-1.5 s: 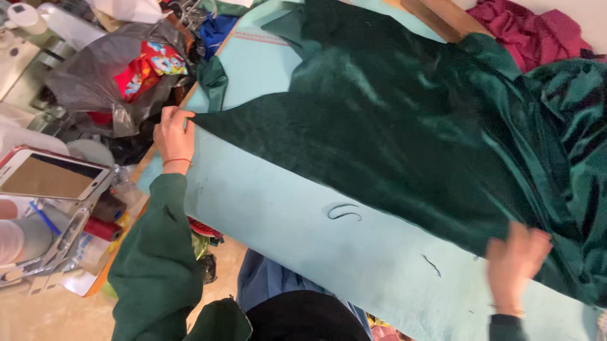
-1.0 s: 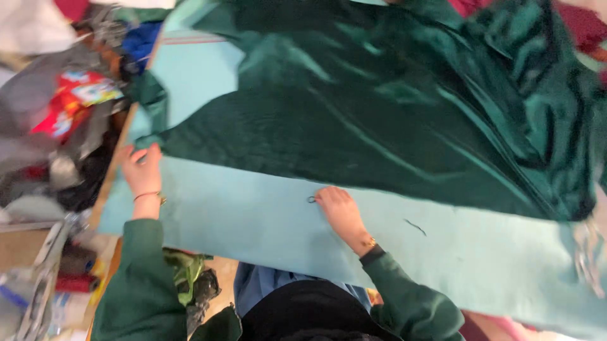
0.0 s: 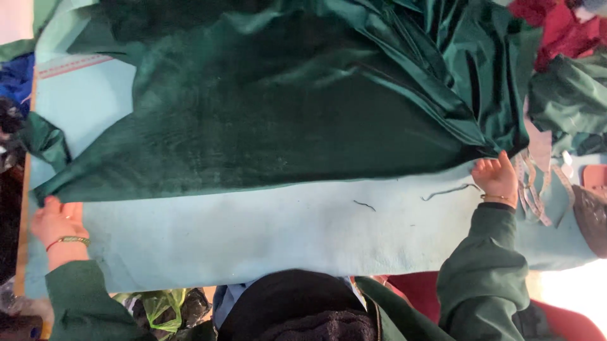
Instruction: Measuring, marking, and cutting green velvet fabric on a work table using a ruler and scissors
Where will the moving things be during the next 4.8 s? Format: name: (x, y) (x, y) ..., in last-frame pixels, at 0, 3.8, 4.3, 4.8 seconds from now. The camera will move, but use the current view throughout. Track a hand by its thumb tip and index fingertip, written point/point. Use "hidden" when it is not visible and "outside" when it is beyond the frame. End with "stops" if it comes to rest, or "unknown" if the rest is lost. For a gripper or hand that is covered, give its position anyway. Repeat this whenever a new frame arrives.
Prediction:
dark green velvet fabric: (303, 99) (193, 106) (203, 99) (213, 84)
left hand: (60, 195)/(50, 207) (108, 198)/(80, 185) (106, 178)/(93, 177) (99, 178)/(88, 184)

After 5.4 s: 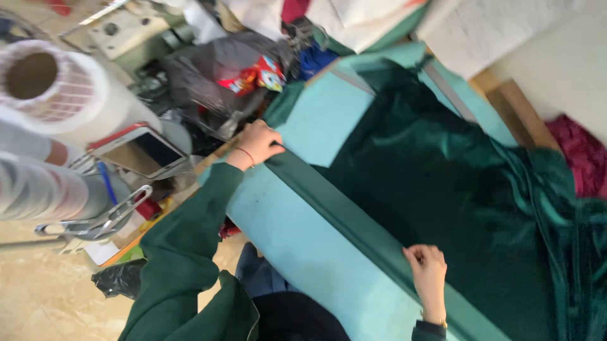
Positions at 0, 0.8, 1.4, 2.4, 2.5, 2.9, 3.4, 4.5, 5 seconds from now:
dark green velvet fabric: (455, 199) (457, 219) (449, 203) (468, 224) (471, 224) (482, 244) (476, 241) (492, 256) (475, 231)
left hand: (284, 150)/(280, 145) (273, 158)/(265, 155) (274, 159)/(269, 150) (389, 263)/(393, 253) (395, 266)/(393, 259) (403, 275)/(396, 269) (393, 274)/(397, 264) outside unknown
right hand: (406, 252)/(408, 255) (398, 268)/(399, 276) (404, 278)/(408, 274) outside outside outside outside outside unknown

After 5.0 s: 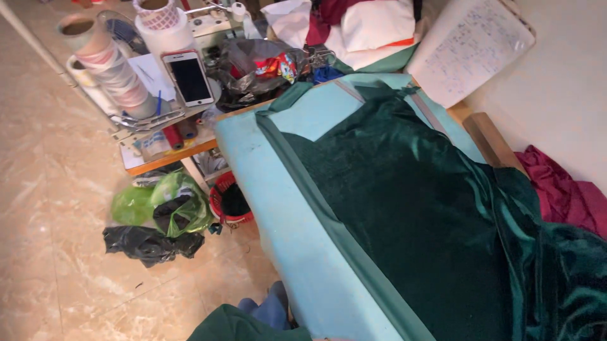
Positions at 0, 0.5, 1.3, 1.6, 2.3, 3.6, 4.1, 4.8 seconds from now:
dark green velvet fabric: (427, 208) (427, 208) (427, 208) (427, 208) (446, 265) (441, 265) (437, 246) (422, 223)

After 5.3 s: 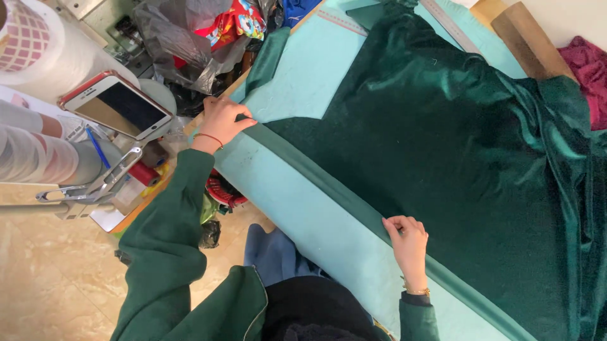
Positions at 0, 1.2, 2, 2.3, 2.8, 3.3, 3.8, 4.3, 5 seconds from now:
dark green velvet fabric: (455, 161) (468, 171) (447, 183) (447, 183) (447, 183) (446, 185) (450, 184) (452, 187) (445, 183)
left hand: (252, 123)/(248, 120) (282, 138)/(275, 118) (353, 221)/(364, 192) (401, 271)/(417, 243) (401, 271)/(416, 246) (468, 301)/(474, 289) (475, 296)/(469, 293) (491, 326)/(513, 304) outside/(533, 323)
right hand: (385, 221)/(386, 226) (389, 221)/(403, 207) (388, 271)/(412, 245) (430, 294)/(456, 272) outside outside outside outside outside

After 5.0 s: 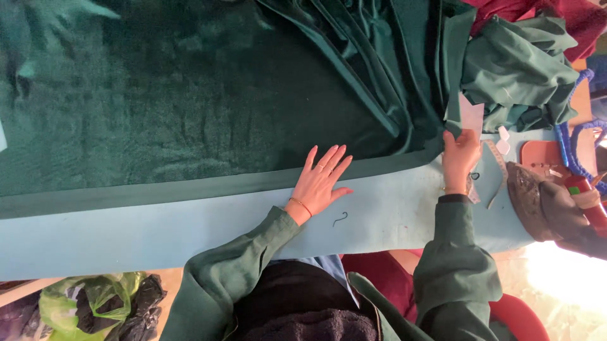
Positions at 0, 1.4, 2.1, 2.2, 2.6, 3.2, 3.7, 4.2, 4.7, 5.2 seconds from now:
left hand: (354, 191)/(352, 155) (357, 200)/(353, 164) (176, 197)/(139, 178) (131, 198)/(85, 186) outside (104, 227)/(71, 195) (104, 233)/(81, 200) (50, 228)/(13, 204) (38, 232)/(2, 209) outside
right hand: (446, 134)/(457, 137) (394, 172)/(411, 143) (250, 221)/(245, 179) (233, 226)/(230, 184) (177, 233)/(174, 193) (125, 251)/(115, 209) (123, 257)/(109, 216) (127, 251)/(110, 214) (128, 248)/(112, 212) (237, 220)/(238, 182)

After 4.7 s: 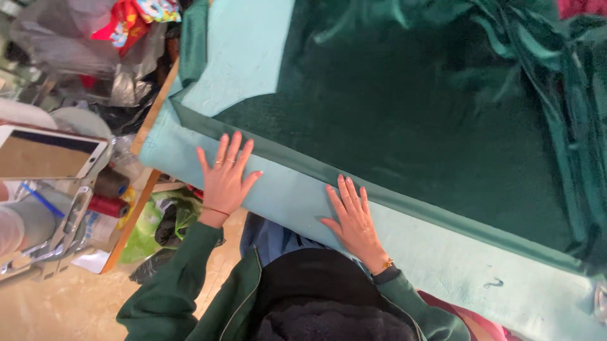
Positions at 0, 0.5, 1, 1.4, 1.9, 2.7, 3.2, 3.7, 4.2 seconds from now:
dark green velvet fabric: (427, 118) (427, 118) (427, 118) (427, 118) (427, 118) (427, 118) (423, 118) (400, 108) (421, 111)
white tailor's chalk: outside outside outside outside outside (582, 151) hidden hidden hidden
left hand: (262, 172)/(252, 142) (212, 147)/(195, 120) (218, 135)/(201, 127) (439, 241)/(449, 210) (448, 245)/(457, 214) (454, 243)/(458, 213) (376, 128)/(381, 105) outside outside
right hand: (320, 220)/(327, 186) (405, 239)/(428, 210) (520, 261)/(549, 249) (529, 271)/(557, 259) outside (560, 167)/(572, 151) (509, 82)/(521, 59) (495, 2)/outside (545, 20)/(551, 9)

